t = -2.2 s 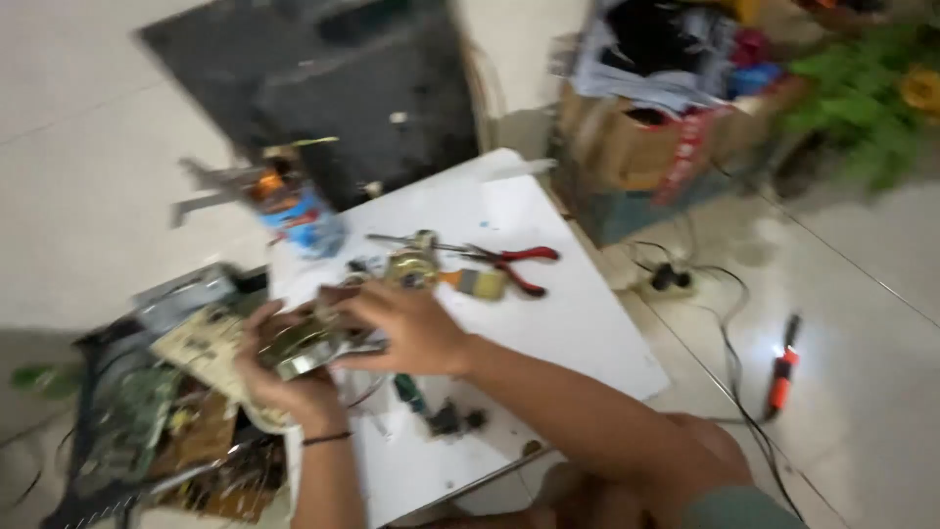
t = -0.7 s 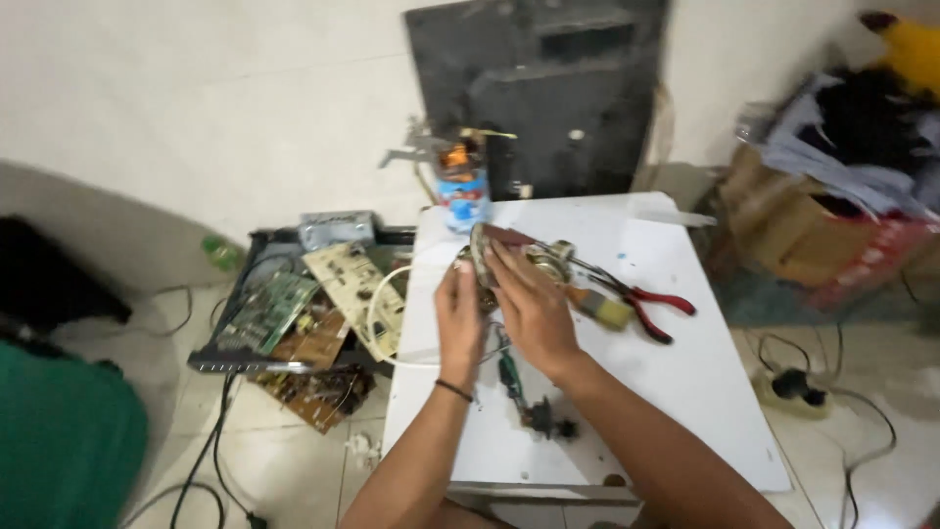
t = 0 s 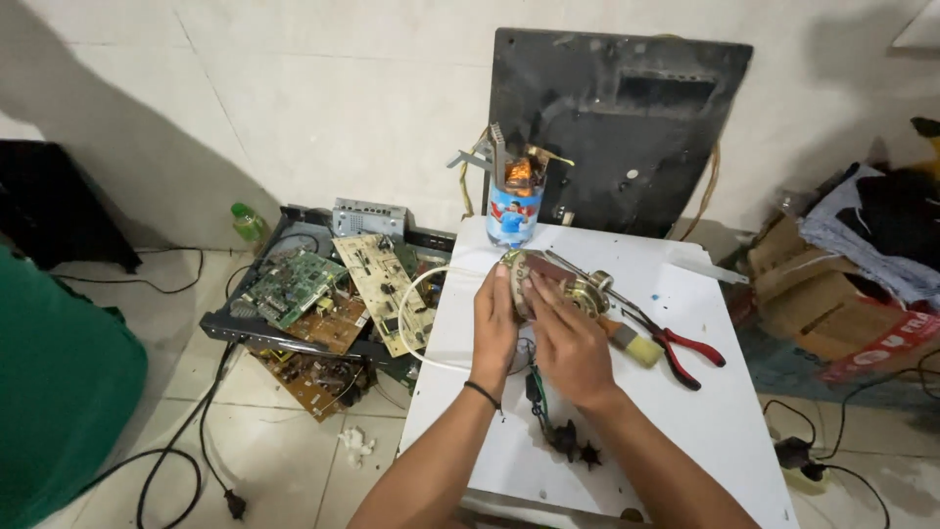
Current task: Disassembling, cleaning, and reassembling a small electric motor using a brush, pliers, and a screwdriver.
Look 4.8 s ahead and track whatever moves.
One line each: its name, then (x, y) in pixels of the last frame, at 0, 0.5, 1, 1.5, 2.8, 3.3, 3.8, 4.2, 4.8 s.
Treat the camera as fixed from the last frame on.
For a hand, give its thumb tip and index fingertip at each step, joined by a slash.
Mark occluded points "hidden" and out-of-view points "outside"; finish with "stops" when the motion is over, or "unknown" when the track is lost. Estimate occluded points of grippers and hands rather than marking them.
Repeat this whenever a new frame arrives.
brass-colored motor end cover: (513, 279) (537, 289) (540, 300) (541, 298) (485, 266) (482, 272) (486, 270) (494, 275) (524, 281)
brass-colored motor end cover: (586, 295) (586, 295) (586, 295) (586, 295) (586, 295) (602, 322) (595, 330) stops
folded brown sandpaper: (542, 270) (563, 248) (556, 268) (557, 267) (655, 266) stops
orange-handled paintbrush: (624, 338) (624, 338) (624, 338) (624, 338) hidden (620, 336) (621, 362) (653, 312) (629, 264)
left hand: (495, 273)/(522, 259) (515, 280)/(538, 272) (556, 299)/(554, 267) (563, 302)/(555, 269) (464, 270)/(465, 259) (467, 264)/(464, 258) (465, 263)/(465, 259) (470, 259)/(487, 245) (497, 260)/(522, 239)
right hand: (530, 311)/(521, 282) (562, 284)/(554, 263) (570, 295)/(549, 287) (575, 299)/(560, 292) (613, 322)/(627, 300) (641, 346)/(653, 311) (645, 356)/(636, 331) (651, 305)/(630, 296) (613, 260)/(611, 254)

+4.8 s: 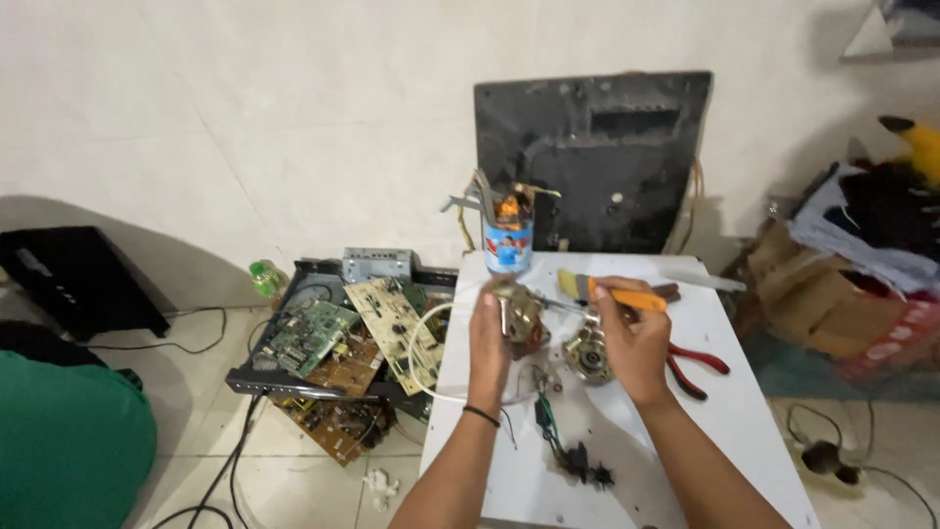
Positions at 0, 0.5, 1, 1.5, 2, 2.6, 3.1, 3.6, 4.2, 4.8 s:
brass-colored motor end cover: (515, 313) (530, 320) (535, 329) (531, 328) (546, 338) (525, 327) (517, 324) (507, 318) (481, 313) (479, 306)
orange-handled paintbrush: (609, 292) (617, 295) (617, 294) (618, 303) (616, 300) (617, 302) (619, 298) (615, 301) (579, 320) (572, 323)
left hand: (488, 295)/(512, 275) (567, 331)/(538, 281) (566, 351)/(538, 285) (559, 348)/(534, 289) (575, 357)/(551, 294) (509, 315)/(515, 296) (488, 310)/(513, 287) (473, 301)/(504, 282) (441, 297)/(462, 281) (468, 298)/(466, 286)
right hand: (597, 290)/(596, 284) (624, 287)/(622, 276) (634, 285)/(631, 275) (628, 288)/(627, 277) (629, 288)/(627, 278) (618, 290)/(623, 284) (614, 292)/(612, 284) (613, 290)/(611, 281) (585, 310)/(578, 302) (580, 314)/(566, 303)

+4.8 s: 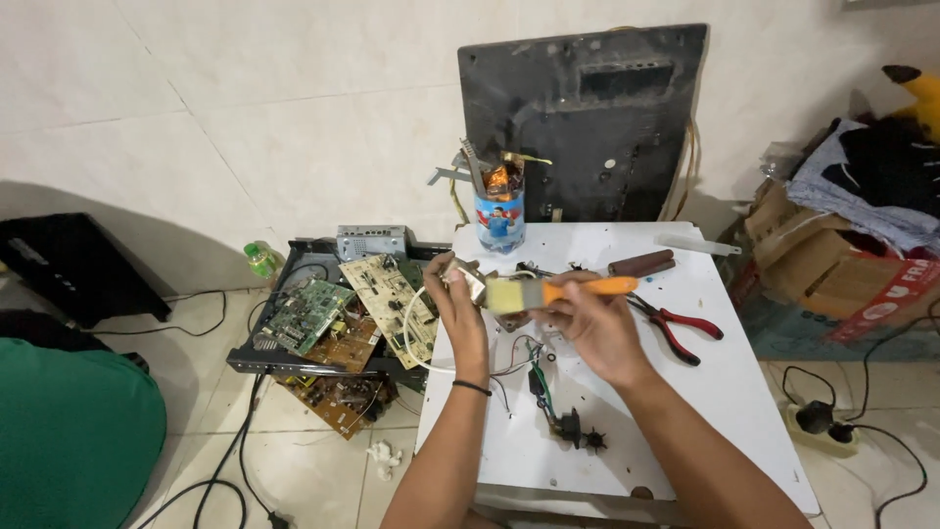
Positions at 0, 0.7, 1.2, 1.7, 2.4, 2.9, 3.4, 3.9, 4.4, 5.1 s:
brass-colored motor end cover: (464, 279) (476, 280) (495, 289) (501, 289) (489, 304) (502, 302) (482, 287) (544, 303) (536, 301) (532, 303)
orange-handled paintbrush: (557, 292) (562, 284) (590, 267) (585, 275) (574, 274) (568, 278) (607, 287) (589, 289) stops
left hand: (451, 271)/(450, 259) (498, 270)/(474, 252) (490, 278)/(495, 266) (484, 278)/(500, 268) (466, 282)/(499, 262) (487, 291)/(501, 274) (460, 279)/(471, 267) (525, 287)/(521, 287) (537, 303)/(534, 277) (533, 307)/(533, 278)
right hand: (565, 282)/(551, 272) (563, 281)/(556, 272) (596, 261)/(587, 254) (583, 267)/(578, 259) (585, 268)/(577, 262) (576, 273)/(566, 260) (615, 255)/(598, 275) (558, 288)/(558, 299) (559, 287)/(557, 284) (551, 295)/(552, 285)

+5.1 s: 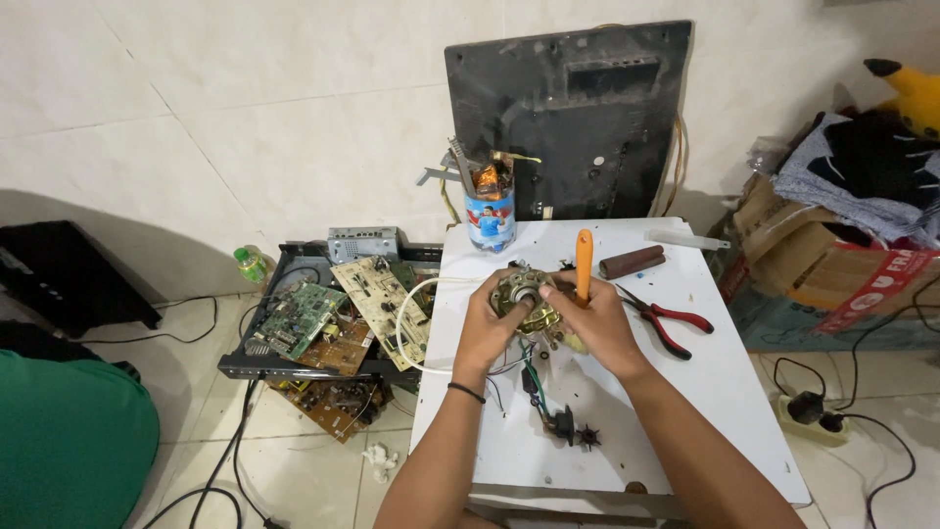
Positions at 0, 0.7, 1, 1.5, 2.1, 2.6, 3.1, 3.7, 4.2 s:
brass-colored motor end cover: (527, 300) (527, 300) (508, 289) (507, 284) (514, 286) (517, 284) (500, 285) (523, 293) (511, 284)
orange-handled paintbrush: (582, 287) (581, 288) (593, 284) (547, 307) (561, 306) (549, 316) (559, 303) stops
left hand: (529, 305)/(529, 275) (526, 308)/(525, 277) (506, 294)/(502, 269) (512, 293)/(495, 264) (519, 299)/(509, 263) (516, 307)/(495, 270) (500, 289)/(473, 259) (533, 317)/(525, 268) (508, 293)/(494, 248)
right hand: (546, 292)/(547, 282) (546, 294)/(549, 284) (598, 263)/(559, 273) (527, 305)/(518, 276) (534, 294)/(535, 267) (521, 320)/(519, 291) (539, 295)/(540, 277) (545, 305)/(537, 296) (540, 310)/(530, 298)

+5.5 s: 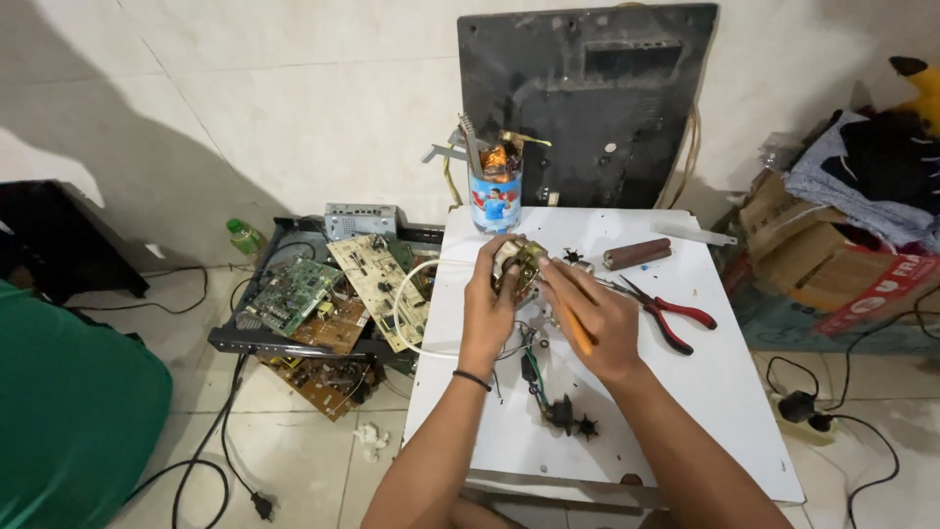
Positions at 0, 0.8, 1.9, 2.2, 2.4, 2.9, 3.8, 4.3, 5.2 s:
brass-colored motor end cover: (517, 266) (486, 259) (503, 267) (495, 265) (479, 268) (502, 280) (494, 284) (486, 279) (483, 287)
orange-handled paintbrush: (566, 307) (593, 271) (621, 272) (600, 266) (572, 283) (574, 278) (566, 295) (565, 296) (624, 248)
left hand: (517, 269)/(514, 234) (481, 258)/(461, 235) (480, 257)/(487, 239) (473, 251)/(474, 237) (506, 260)/(465, 238) (471, 250)/(506, 238) (467, 257)/(490, 232) (455, 255)/(482, 230) (461, 260)/(485, 236)
right hand: (543, 283)/(534, 262) (576, 263)/(570, 254) (628, 250)/(599, 251) (598, 252)/(578, 245) (563, 273)/(548, 261) (555, 273)/(555, 265) (546, 292)/(537, 271) (545, 297)/(538, 279) (601, 238)/(606, 229)

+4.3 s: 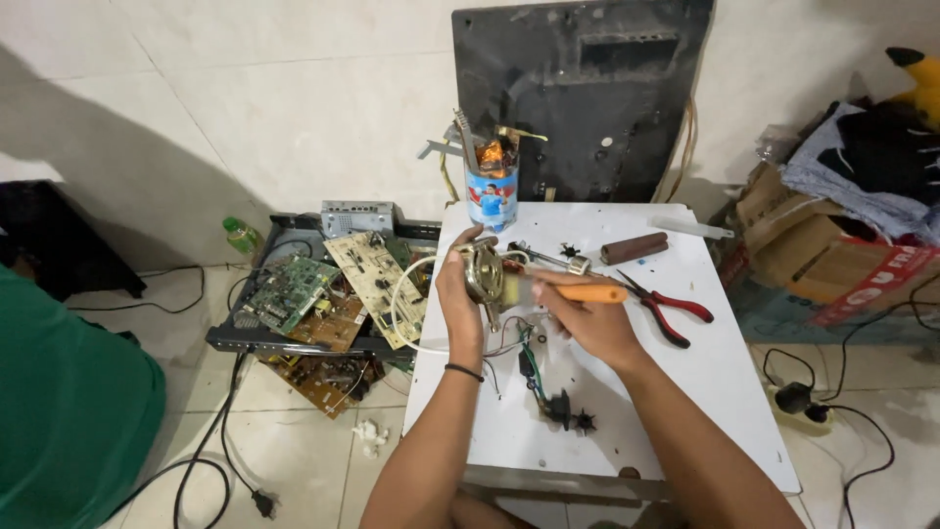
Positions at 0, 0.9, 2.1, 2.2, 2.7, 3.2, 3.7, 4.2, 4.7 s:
brass-colored motor end cover: (483, 273) (484, 281) (471, 279) (471, 279) (467, 274) (461, 277) (478, 314) (455, 321) (455, 321)
orange-handled paintbrush: (561, 291) (620, 244) (633, 275) stops
motor rotor with steel shaft: (579, 266) (579, 266) (581, 273) (581, 273) (586, 249) (639, 236) (625, 233) (561, 271) (498, 272)
left hand: (452, 250)/(479, 225) (458, 255)/(482, 231) (433, 258)/(472, 237) (433, 258)/(472, 238) (437, 252)/(465, 231) (488, 272)/(451, 259) (480, 264)/(456, 288) (561, 284)/(546, 253) (499, 271)/(493, 257)
right hand: (542, 291)/(534, 274) (597, 233)/(603, 224) (572, 279)/(584, 264) (575, 279)/(583, 264) (582, 258)/(595, 234) (658, 228)/(644, 216) (636, 224)/(612, 213) (542, 285)/(560, 256) (573, 321)/(573, 323)

